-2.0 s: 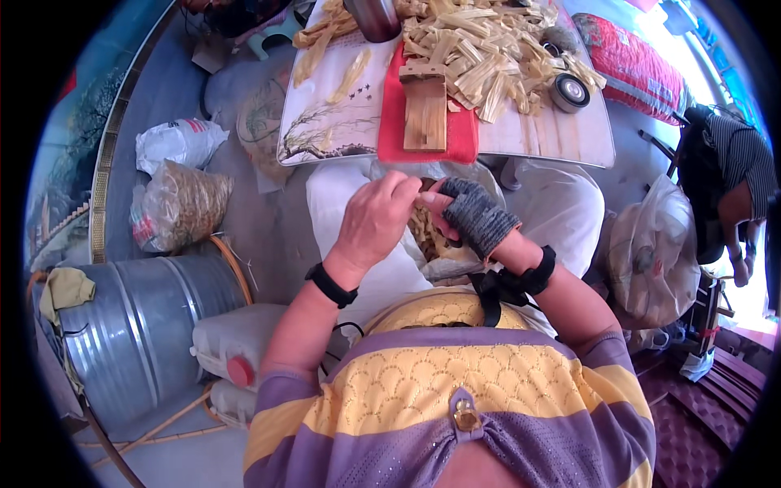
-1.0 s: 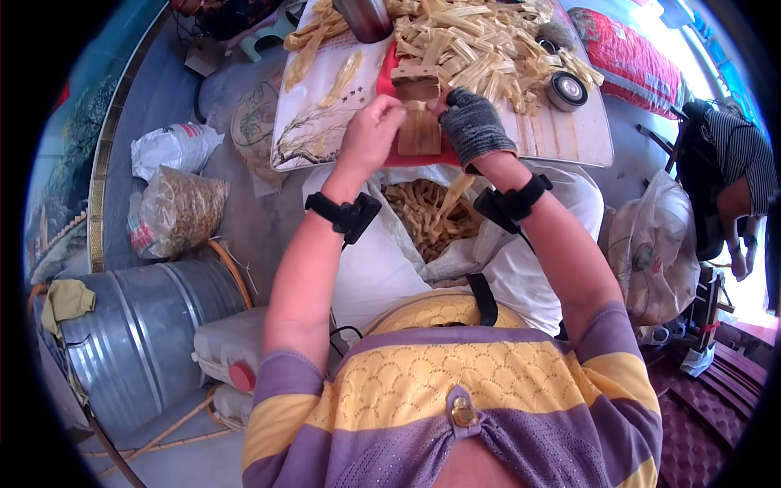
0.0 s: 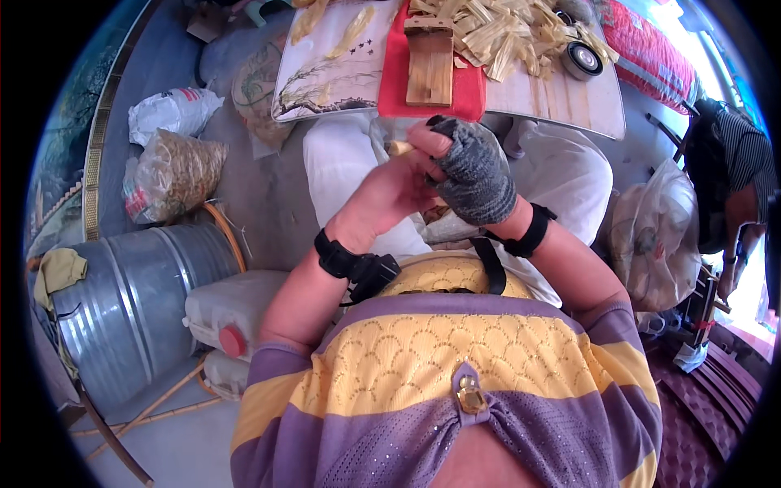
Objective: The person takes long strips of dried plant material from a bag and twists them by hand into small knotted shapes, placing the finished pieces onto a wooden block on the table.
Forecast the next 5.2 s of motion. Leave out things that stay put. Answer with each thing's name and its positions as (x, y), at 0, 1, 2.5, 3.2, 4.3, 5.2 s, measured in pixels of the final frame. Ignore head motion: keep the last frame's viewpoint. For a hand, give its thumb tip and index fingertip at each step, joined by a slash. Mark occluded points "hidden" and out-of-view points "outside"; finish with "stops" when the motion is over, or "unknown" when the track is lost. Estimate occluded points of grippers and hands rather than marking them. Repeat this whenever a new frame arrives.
long pale yellow dried strip: (399, 149) (414, 153) hidden (421, 96) (407, 138) (413, 142)
left hand: (423, 150)/(442, 160) (392, 143)/(412, 125) (418, 172)/(425, 147) (404, 99)/(408, 96) (414, 130)/(441, 153) (396, 138)/(407, 122)
right hand: (419, 160)/(415, 141) (412, 150)/(407, 153) (427, 157)/(432, 161) (444, 104)/(451, 108) (425, 161)/(420, 143) (427, 121)/(425, 136)

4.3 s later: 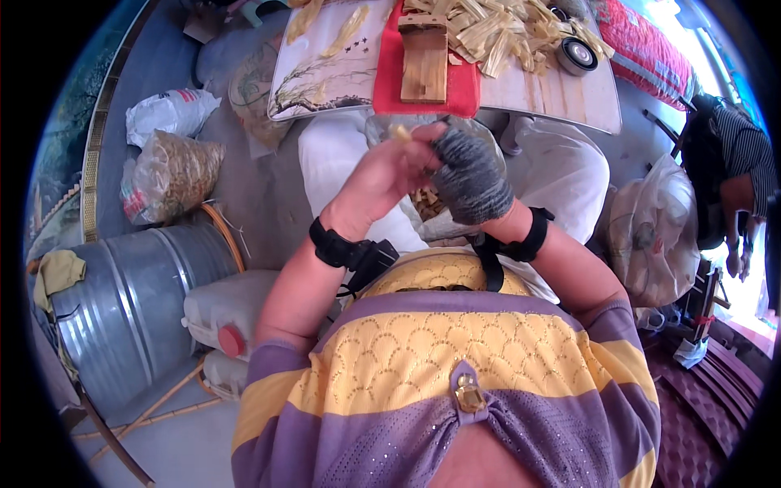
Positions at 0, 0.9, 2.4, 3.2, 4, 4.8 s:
long pale yellow dried strip: (402, 134) (408, 138) hidden (422, 77) (394, 137) (399, 135)
left hand: (409, 127)/(436, 149) (391, 134)/(401, 118) (408, 146)/(413, 126) (401, 79)/(408, 74) (415, 157)/(435, 150) (399, 127)/(400, 112)
right hand: (419, 156)/(415, 138) (422, 117)/(420, 132) (431, 138)/(431, 139) (444, 83)/(451, 86) (414, 155)/(407, 139) (408, 128)/(407, 131)

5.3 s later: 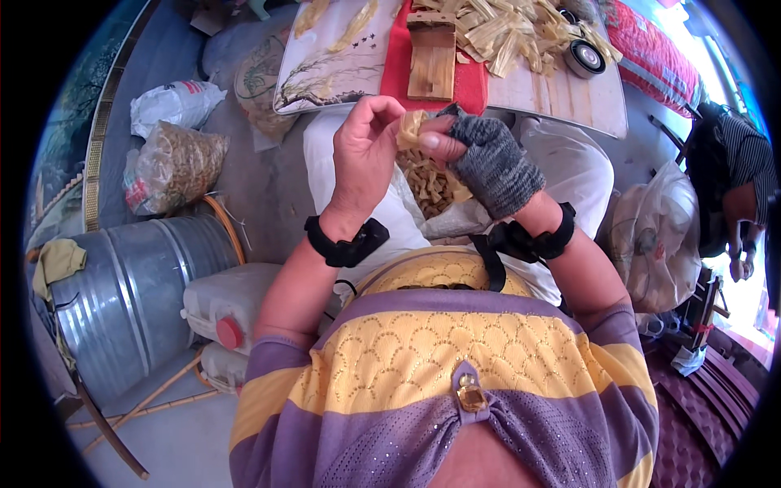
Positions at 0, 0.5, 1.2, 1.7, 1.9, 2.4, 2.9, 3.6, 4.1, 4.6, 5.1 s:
long pale yellow dried strip: (412, 127) (454, 116) (415, 134) (432, 67) (431, 55) (428, 90) (418, 125) (384, 194) (414, 123) (429, 107) (423, 121)
left hand: (402, 120)/(405, 106) (423, 116)/(421, 111) (397, 123)/(405, 110) (409, 67)/(416, 64) (409, 55)/(409, 54) (411, 123)/(421, 126) (434, 149)/(452, 140) (401, 231)/(384, 126) (398, 125)/(413, 117) (419, 118)/(421, 107) (420, 138)/(427, 98)
right hand: (422, 144)/(421, 143) (491, 75)/(475, 90) (417, 146)/(427, 155) (450, 76)/(459, 80) (450, 62)/(452, 65) (445, 103)/(443, 93) (416, 117)/(420, 113) (412, 173)/(392, 134) (416, 132)/(417, 121) (442, 94)/(445, 106) (439, 114)/(444, 128)

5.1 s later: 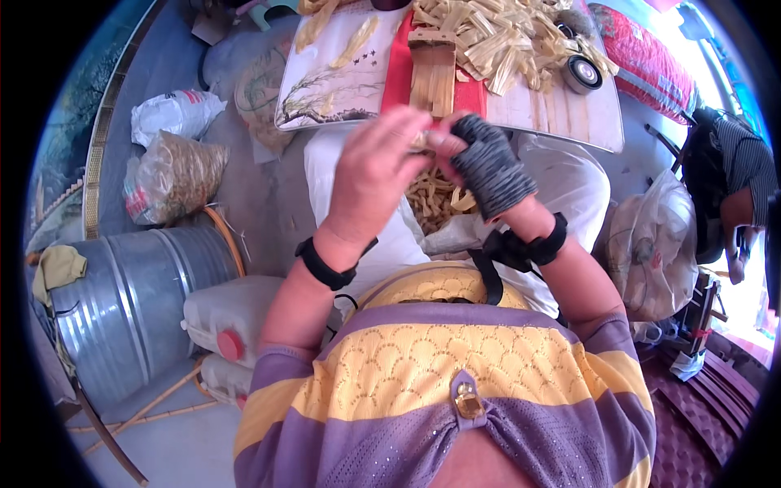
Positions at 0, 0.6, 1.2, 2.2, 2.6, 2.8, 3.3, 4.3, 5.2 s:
long pale yellow dried strip: (421, 142) (420, 120) (419, 101) (442, 91) (553, 202) (548, 190) (455, 119) (416, 175) (408, 158)
left hand: (418, 158)/(425, 119) (413, 190)/(407, 185) (406, 101)/(410, 98) (448, 176)/(449, 148) (480, 203)/(471, 200) (438, 183)/(437, 182) (397, 173)/(400, 156) (392, 142)/(414, 116) (410, 155)/(418, 144)
right hand: (436, 135)/(441, 147) (425, 193)/(437, 189) (444, 108)/(460, 113) (446, 119)/(450, 117) (728, 201)/(696, 143) (721, 128)/(705, 112) (469, 132)/(474, 129) (422, 138)/(415, 156) (421, 165)/(425, 165)

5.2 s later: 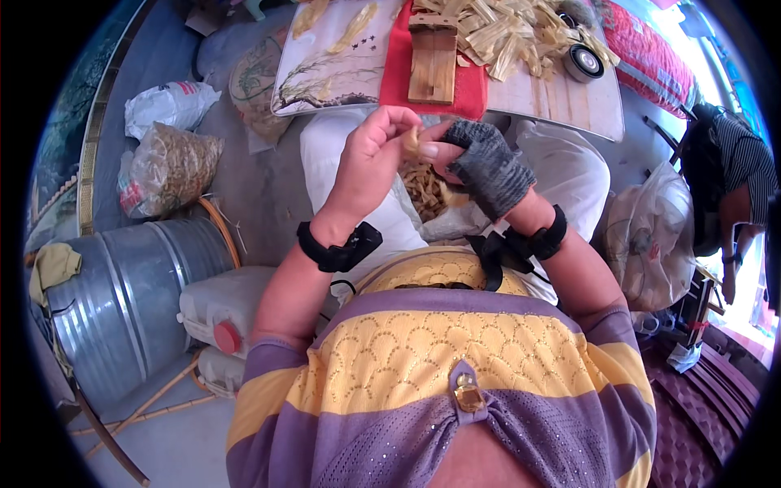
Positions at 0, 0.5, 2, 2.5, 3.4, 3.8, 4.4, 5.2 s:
long pale yellow dried strip: (411, 142) (434, 127) (432, 65) (464, 81) (417, 142) (425, 117) (433, 107) (418, 137)
left hand: (413, 138)/(421, 128) (402, 117)/(406, 115) (412, 62)/(417, 63) (400, 96)/(396, 87) (395, 128)/(414, 98) (422, 117)/(432, 107) (424, 119)/(430, 111) (400, 132)/(407, 121)
right hand: (425, 148)/(428, 149) (474, 110)/(457, 121) (449, 74)/(448, 75) (463, 85)/(468, 83) (416, 108)/(403, 128) (434, 129)/(439, 118) (444, 117)/(436, 118) (417, 148)/(427, 160)

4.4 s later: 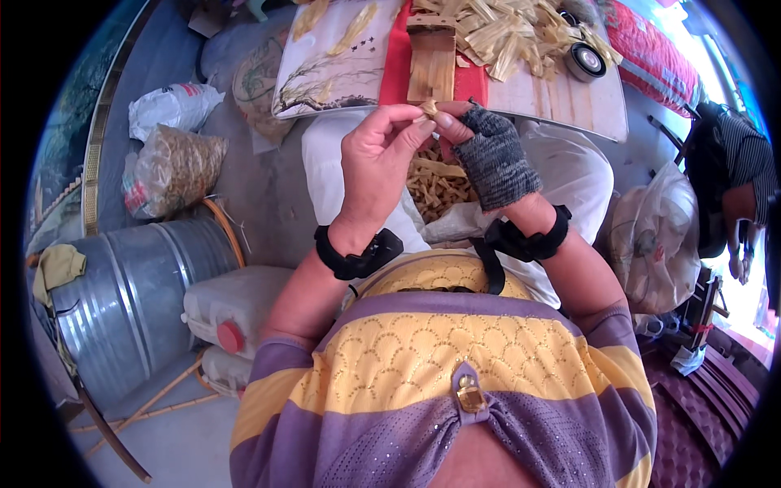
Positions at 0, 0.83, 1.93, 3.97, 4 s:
long pale yellow dried strip: (430, 109) (416, 139) (457, 80) (430, 119) (449, 111)
left hand: (420, 121)/(426, 113) (398, 134)/(405, 123) (400, 99)/(399, 94) (366, 114)/(364, 101) (351, 109)/(349, 99)
right hand: (440, 119)/(433, 120) (415, 151)/(425, 162) (459, 79)/(467, 84) (489, 95)/(481, 113) (497, 93)/(490, 111)

